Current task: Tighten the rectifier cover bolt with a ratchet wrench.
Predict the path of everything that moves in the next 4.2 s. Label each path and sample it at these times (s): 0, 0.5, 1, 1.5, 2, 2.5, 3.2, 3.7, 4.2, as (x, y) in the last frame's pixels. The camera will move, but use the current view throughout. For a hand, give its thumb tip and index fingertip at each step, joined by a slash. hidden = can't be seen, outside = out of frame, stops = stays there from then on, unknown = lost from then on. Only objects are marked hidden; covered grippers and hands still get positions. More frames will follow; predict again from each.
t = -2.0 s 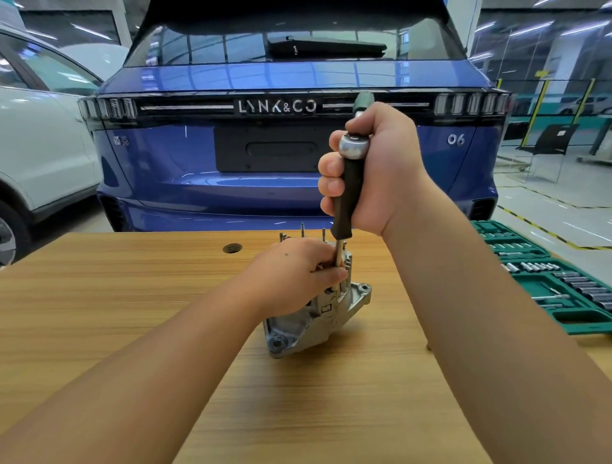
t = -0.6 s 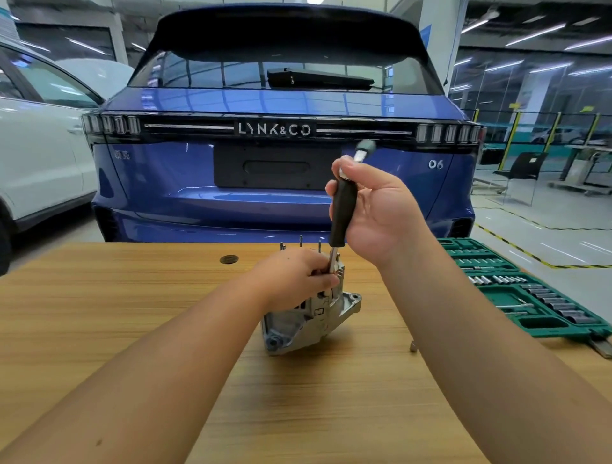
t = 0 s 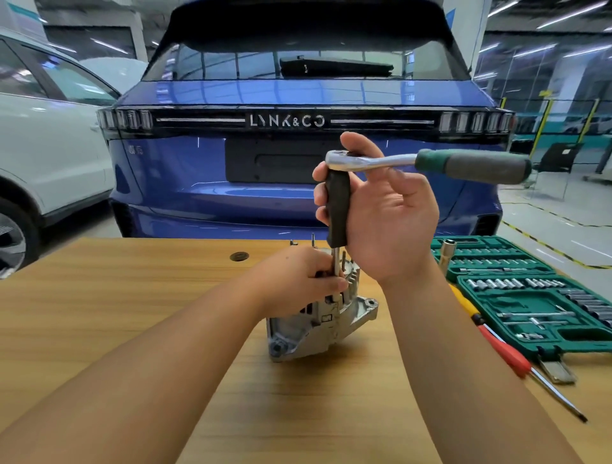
green-handled ratchet wrench with black extension: (339, 167) (362, 163) (346, 168) (352, 165) (349, 172) (395, 170) (356, 174) (351, 174) (382, 165)
left hand: (346, 278)/(338, 290) (348, 288)/(336, 294) (346, 295)/(327, 293) (347, 292)/(332, 293) stops
right hand: (376, 168)/(334, 146) (333, 154)/(342, 150) (339, 184)/(321, 167) (324, 179)/(330, 170) (352, 178)/(333, 135) (358, 158)/(358, 170) (362, 150)/(343, 150) (345, 180)/(336, 135) (347, 166)/(350, 152)

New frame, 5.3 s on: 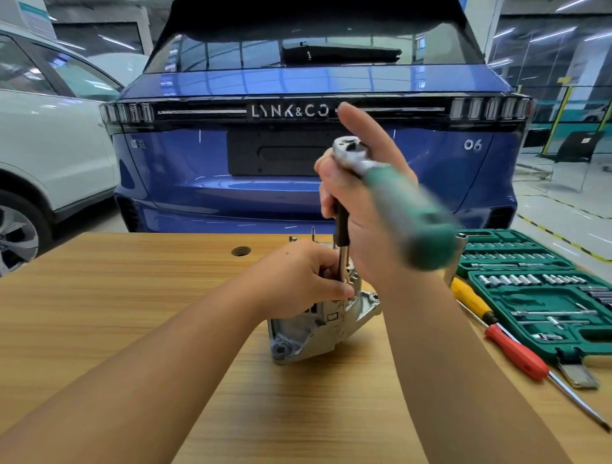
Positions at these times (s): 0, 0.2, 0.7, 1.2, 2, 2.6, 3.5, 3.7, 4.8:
green-handled ratchet wrench with black extension: (352, 157) (343, 159) (383, 148) (353, 160) (366, 158) (375, 157) (362, 167) (384, 154) (392, 152)
left hand: (355, 289)/(347, 292) (356, 290)/(355, 288) (358, 288)/(346, 291) (359, 289)/(343, 276) (358, 293)/(344, 287) (361, 293)/(342, 290) stops
right hand: (319, 162)/(331, 108) (353, 160)/(325, 128) (347, 156)/(349, 145) (354, 146)/(331, 126) (326, 168)/(340, 114) (337, 155)/(340, 161) (406, 137)/(322, 138) (347, 148)/(350, 149) (349, 155)/(354, 142)

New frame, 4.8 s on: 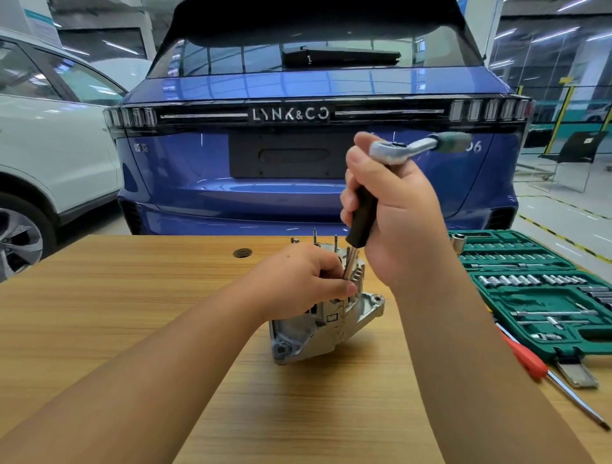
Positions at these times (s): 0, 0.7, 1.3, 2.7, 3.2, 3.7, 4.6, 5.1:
green-handled ratchet wrench with black extension: (387, 155) (394, 159) (349, 164) (382, 153) (357, 166) (372, 157) (380, 156) (355, 165)
left hand: (357, 284)/(341, 293) (360, 285)/(345, 293) (357, 285)/(339, 274) (361, 285)/(346, 293) (363, 289)/(349, 290) (361, 284)/(344, 292) (361, 284)/(345, 293) (352, 282)/(345, 287)
right hand: (346, 158)/(350, 145) (356, 144)/(357, 161) (356, 153)/(334, 127) (347, 160)/(352, 143) (354, 173)/(332, 128) (334, 168)/(345, 138) (339, 166)/(346, 142) (359, 160)/(341, 118)

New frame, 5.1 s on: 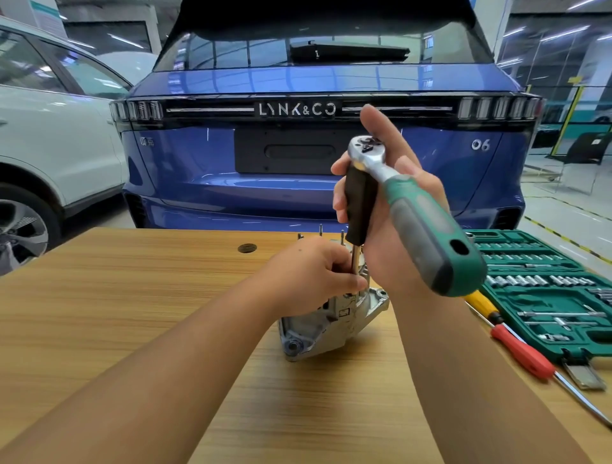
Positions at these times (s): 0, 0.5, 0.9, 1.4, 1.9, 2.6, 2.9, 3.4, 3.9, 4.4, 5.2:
green-handled ratchet wrench with black extension: (367, 159) (396, 149) (366, 161) (392, 148) (360, 156) (367, 153) (380, 149) (378, 151) (404, 150) (380, 158) (373, 158)
right hand: (371, 154)/(354, 111) (362, 155)/(371, 124) (362, 158)/(350, 109) (359, 154)/(367, 126) (360, 148)/(350, 122) (352, 170)/(366, 104) (357, 139)/(358, 130) (359, 164)/(376, 104) (362, 146)/(362, 148) (375, 164)/(355, 120) (382, 159)/(361, 120)

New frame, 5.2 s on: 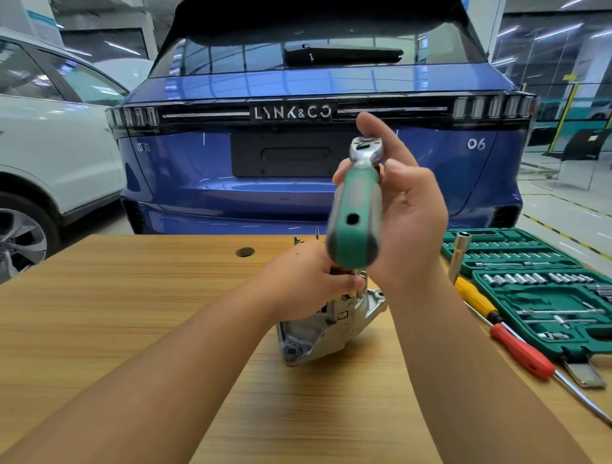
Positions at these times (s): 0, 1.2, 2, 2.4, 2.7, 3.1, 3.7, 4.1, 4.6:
green-handled ratchet wrench with black extension: (365, 160) (363, 157) (375, 152) (372, 160) (374, 159) (417, 143) (427, 143) (421, 145) (435, 144)
silver metal alternator: (329, 311) (328, 311) (327, 311) (328, 310) (331, 311) (329, 308) (332, 303) (328, 289) (334, 291)
left hand: (364, 278)/(357, 292) (363, 278)/(349, 293) (365, 278)/(354, 292) (361, 279)/(350, 285) (374, 280)/(363, 280) (344, 261)/(362, 263) (332, 253)/(352, 248) (323, 304)/(316, 255) (341, 304)/(320, 272)
right hand: (374, 161)/(352, 122) (402, 146)/(344, 125) (341, 163)/(363, 123) (338, 165)/(354, 127) (343, 157)/(358, 125) (381, 130)/(395, 109) (384, 125)/(403, 99) (379, 129)/(397, 105) (397, 130)/(410, 111)

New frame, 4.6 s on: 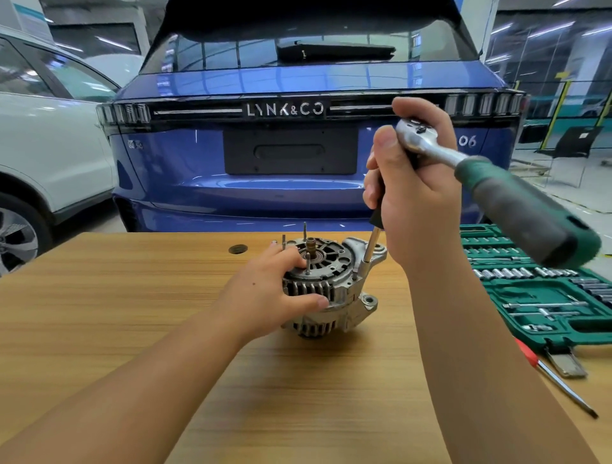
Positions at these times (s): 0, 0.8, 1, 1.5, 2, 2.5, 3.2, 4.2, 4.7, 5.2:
green-handled ratchet wrench with black extension: (418, 141) (413, 135) (413, 136) (360, 137) (351, 138) (348, 140) (288, 142) (358, 139) (315, 147) (290, 126)
left hand: (330, 299)/(310, 267) (320, 306)/(310, 272) (319, 307)/(311, 273) (327, 263)/(315, 247) (347, 256)/(346, 264) (343, 248)/(335, 269) (334, 240)/(346, 266) (342, 254)/(340, 281) (341, 251)/(334, 280) (345, 255)/(333, 286)
right hand: (381, 126)/(393, 107) (376, 127)/(380, 112) (378, 127)/(378, 115) (366, 117)/(342, 124) (358, 124)/(341, 142) (348, 120)/(335, 126) (284, 128)/(267, 111) (320, 110)/(301, 100) (313, 142)/(297, 131) (296, 123)/(320, 160)

